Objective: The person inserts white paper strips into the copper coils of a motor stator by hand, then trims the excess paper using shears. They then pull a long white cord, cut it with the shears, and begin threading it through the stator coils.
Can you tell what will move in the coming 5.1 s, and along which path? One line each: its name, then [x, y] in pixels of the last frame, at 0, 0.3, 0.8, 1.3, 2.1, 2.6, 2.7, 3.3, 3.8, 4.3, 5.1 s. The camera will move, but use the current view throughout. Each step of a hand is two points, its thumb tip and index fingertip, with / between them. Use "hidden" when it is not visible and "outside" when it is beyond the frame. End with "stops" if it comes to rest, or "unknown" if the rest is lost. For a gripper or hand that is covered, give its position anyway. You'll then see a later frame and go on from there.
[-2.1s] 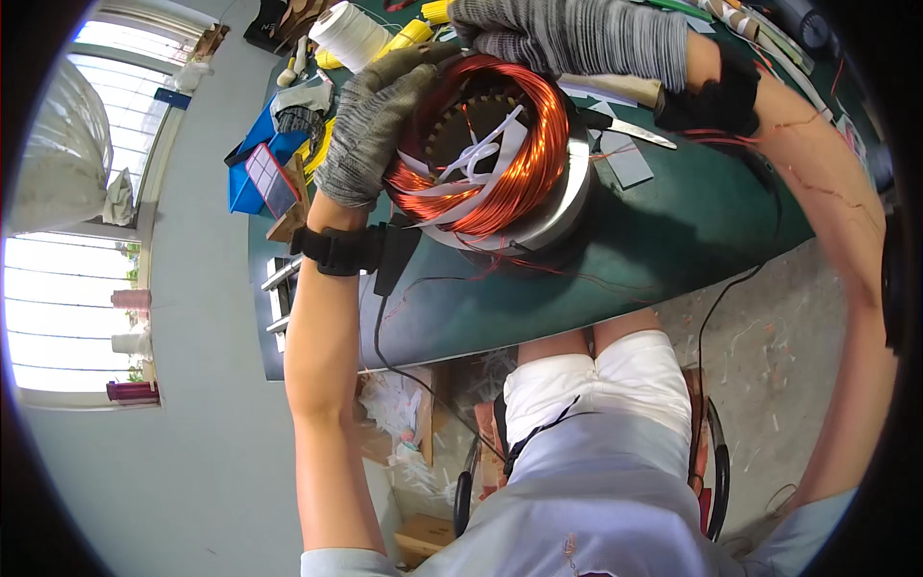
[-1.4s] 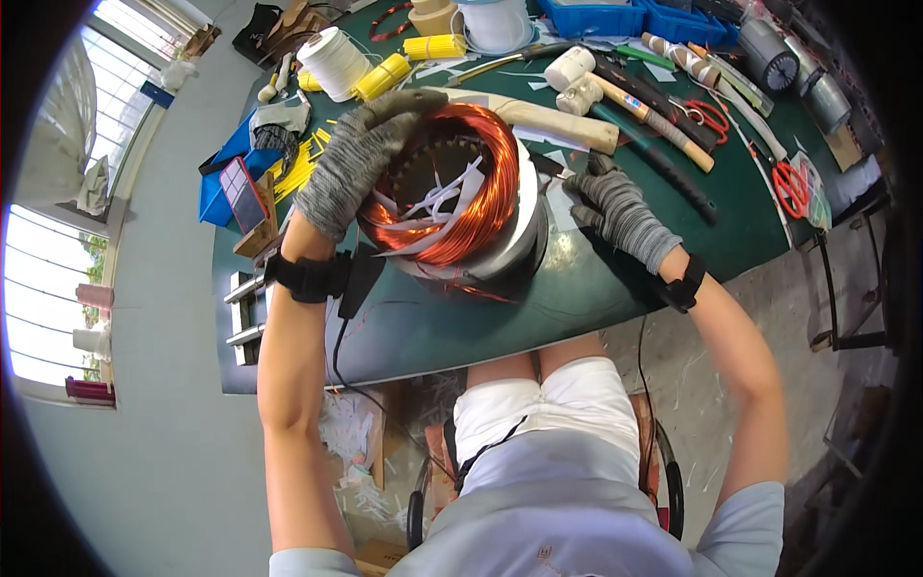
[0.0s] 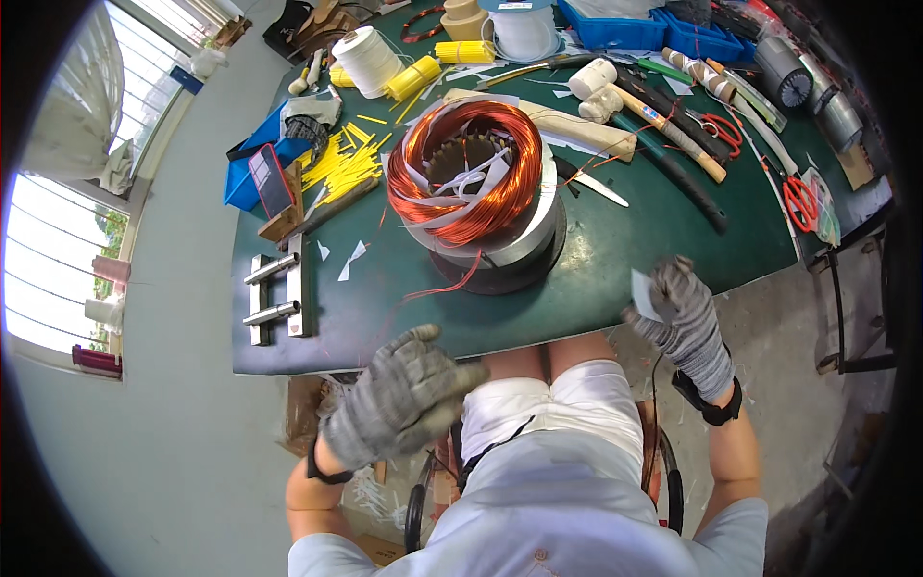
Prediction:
motor stator with copper coils: [473, 183] [485, 188] [469, 180] [454, 174] [495, 175] [512, 174] [518, 174] [522, 175] [495, 177] [476, 185] [484, 184]
white paper strip: [646, 296] [601, 178] [613, 202] hidden hidden hidden hidden hidden hidden hidden hidden
left hand: [451, 409]/[473, 370] [461, 254]/[508, 193] [499, 206]/[500, 122] [501, 200]/[484, 121] [504, 213]/[502, 187] [469, 90]/[489, 81] [466, 92]/[485, 81] [468, 103]/[484, 83] [457, 105]/[477, 88] [475, 112]/[486, 90] [450, 132]/[468, 105]
right hand: [637, 312]/[647, 277] [591, 169]/[574, 134] [572, 215]/[577, 202] [525, 174]/[537, 165] [538, 103]/[530, 96] [546, 89]/[542, 87] [563, 106]/[533, 86] [556, 88]/[537, 79] [514, 95]/[495, 68] [481, 95]/[475, 89] [499, 92]/[495, 92]

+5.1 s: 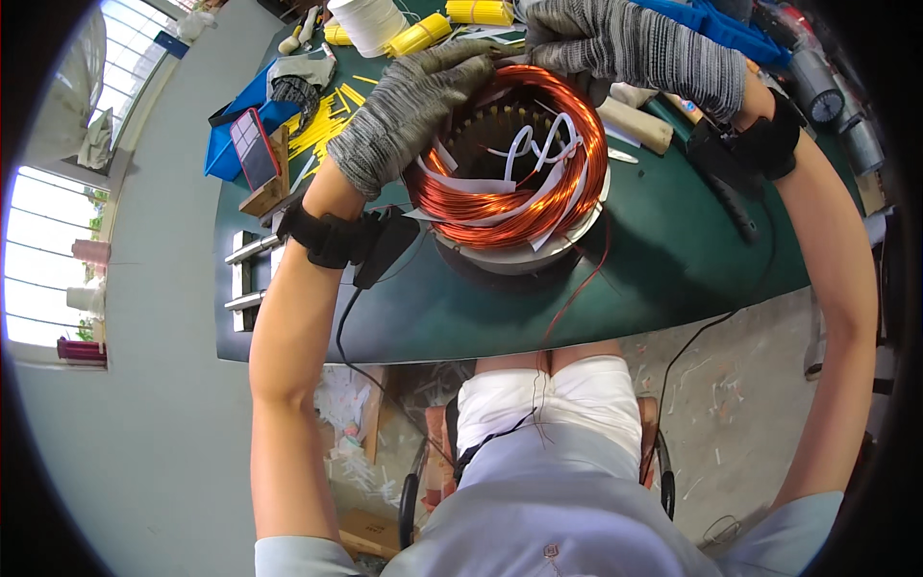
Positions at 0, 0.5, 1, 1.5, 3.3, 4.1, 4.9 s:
motor stator with copper coils: [509, 166] [512, 164] [497, 155] [507, 168] [496, 214] [498, 209] [479, 201]
white paper strip: hidden hidden hidden hidden hidden [648, 279] [518, 408]
left hand: [472, 99]/[495, 68] [494, 86]/[522, 65] [388, 185]/[382, 131] [504, 179]/[516, 126] [518, 266]/[528, 227] [476, 258]/[469, 200] [474, 300]/[476, 173]
right hand: [542, 58]/[534, 57] [566, 72]/[554, 76] [673, 224]/[665, 207] [534, 149]/[517, 137] [630, 131]/[625, 103] [646, 330]/[656, 286] [546, 376]/[532, 345]

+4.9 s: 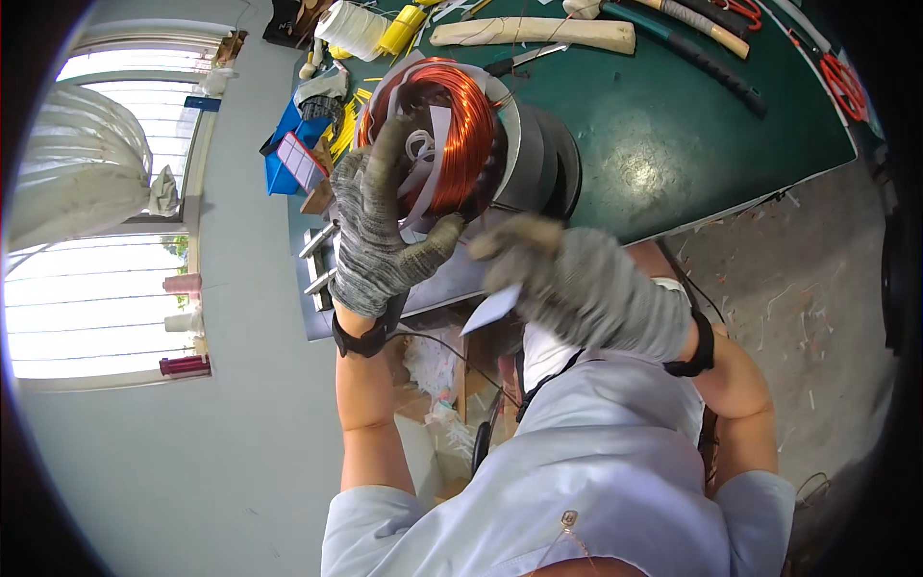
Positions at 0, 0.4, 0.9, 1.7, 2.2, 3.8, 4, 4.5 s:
motor stator with copper coils: [454, 144] [446, 153] [439, 144] [433, 133] [430, 132] [551, 101] [558, 92] [552, 90]
white paper strip: [493, 307] [536, 208] [515, 181] [499, 152] [489, 132] outside outside hidden
left hand: [456, 222]/[402, 122] [449, 218]/[381, 122] [441, 187]/[375, 104] [463, 166]/[368, 127] [479, 170]/[396, 117] [443, 60]/[441, 25] [446, 62]/[436, 26] [409, 100]/[404, 72]
right hand: [524, 278]/[500, 248] [560, 220]/[558, 186] [537, 190]/[545, 155] [513, 168]/[531, 153] [496, 159]/[513, 122] [567, 9]/outside outside outside

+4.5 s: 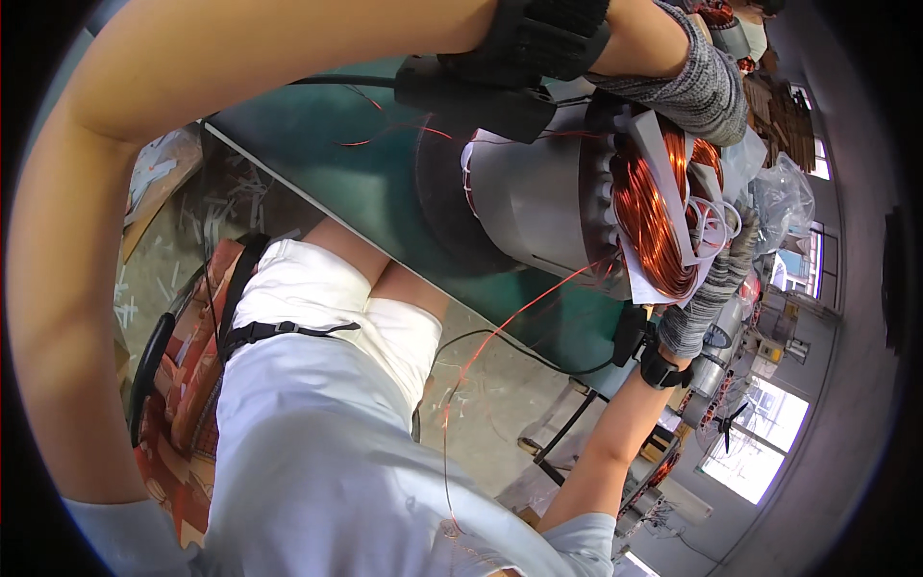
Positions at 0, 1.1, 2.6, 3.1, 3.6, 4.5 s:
motor stator with copper coils: [606, 202] [615, 173] [624, 179] [630, 173] [661, 210] [652, 186]
left hand: [633, 81]/[666, 84] [707, 147]/[692, 128] [697, 146]/[704, 164] [711, 92]/[712, 88] [670, 198]/[697, 202] [625, 216]/[648, 211]
right hand: [720, 233]/[735, 207] [693, 178]/[725, 146] [706, 204]/[699, 186] [597, 555]/[607, 560] [602, 308]/[629, 299] [670, 221]/[670, 213]

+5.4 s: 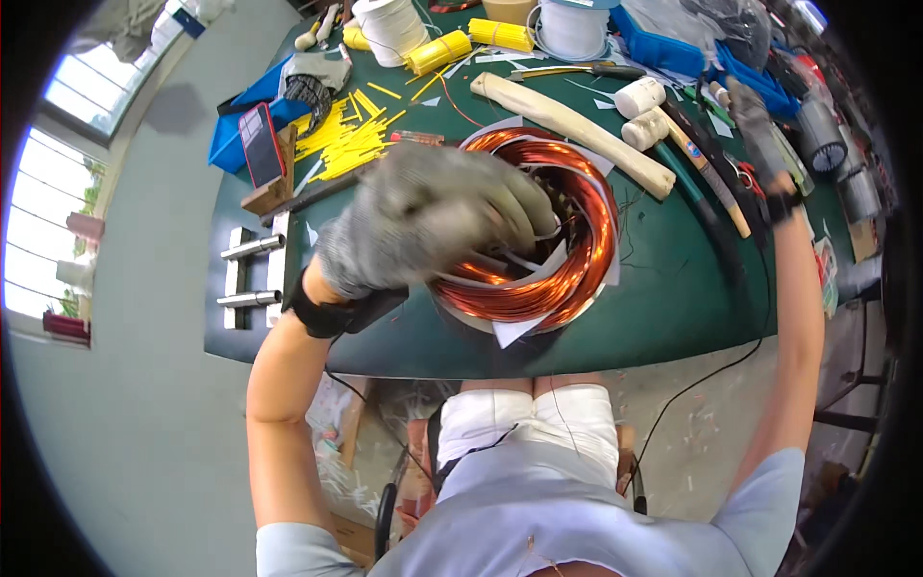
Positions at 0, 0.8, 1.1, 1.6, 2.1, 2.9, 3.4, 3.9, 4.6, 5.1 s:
motor stator with copper coils: [522, 231] [522, 238] [517, 240] [542, 232] [547, 252] [519, 256] [556, 228] [541, 220] [509, 217] [537, 213]
metal needle-nose pliers: hidden [576, 239] [530, 252] [657, 185] [685, 176] [675, 199] [705, 180] [721, 183] [657, 125] [629, 117]
left hand: [492, 223]/[507, 239] [491, 146]/[504, 129] [489, 149]/[508, 133] [546, 157]/[563, 147] [579, 164]/[598, 145] [545, 152]/[593, 152] [554, 120]/[568, 100] [523, 109]/[541, 93] [478, 119]/[510, 102] [545, 113]/[558, 115]
right hand: [724, 94]/[725, 83] [604, 243]/[605, 211] [526, 178]/[526, 170] [681, 185]/[698, 212] [700, 152]/[738, 172] [684, 184]/[734, 207] [707, 218]/[690, 179] [717, 215]/[716, 188] [684, 169]/[675, 122] [547, 81]/[535, 42]

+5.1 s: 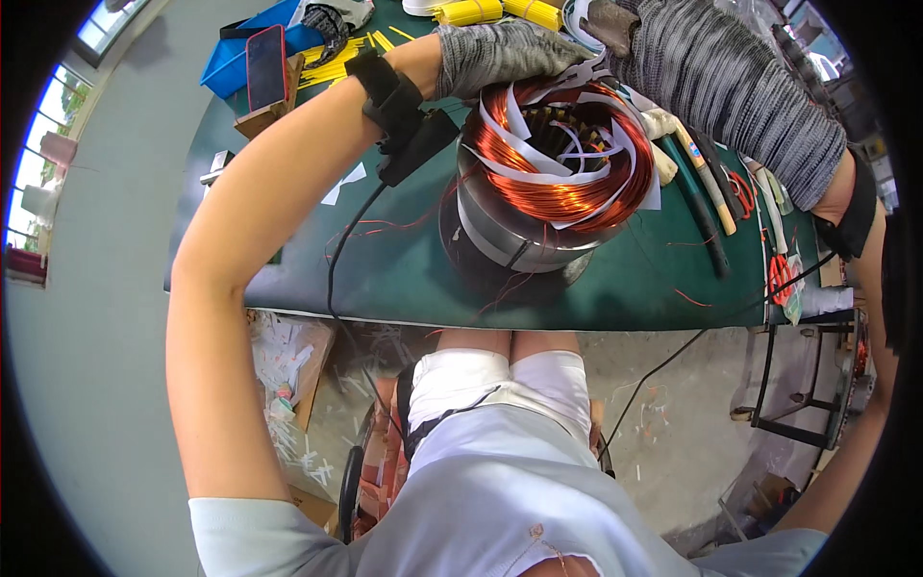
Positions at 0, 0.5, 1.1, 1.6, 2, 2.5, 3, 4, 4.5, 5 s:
motor stator with copper coils: [551, 166] [536, 169] [519, 162] [546, 185] [529, 163] [520, 174] [526, 177] [516, 186] [525, 191] [534, 188]
metal needle-nose pliers: [651, 94] [627, 82] [633, 158] [655, 234] [648, 198] [637, 154] [650, 175] [642, 167] [649, 192] [648, 162]
left hand: [575, 76]/[583, 82] [538, 74]/[572, 75] [538, 84]/[552, 76] [583, 103]/[599, 97] [517, 79]/[529, 57] [537, 82]/[559, 73] [532, 72]/[564, 56] [542, 94]/[565, 80] [537, 91]/[559, 86] [558, 97]/[542, 89]
right hand: [582, 50]/[577, 15] [652, 130]/[641, 94] [639, 206]/[639, 182] [631, 236]/[633, 210] [797, 230]/[792, 211] [636, 190]/[625, 167] [640, 190]/[641, 158] [640, 202]/[634, 167] [620, 193]/[618, 170] [647, 209]/[645, 178]

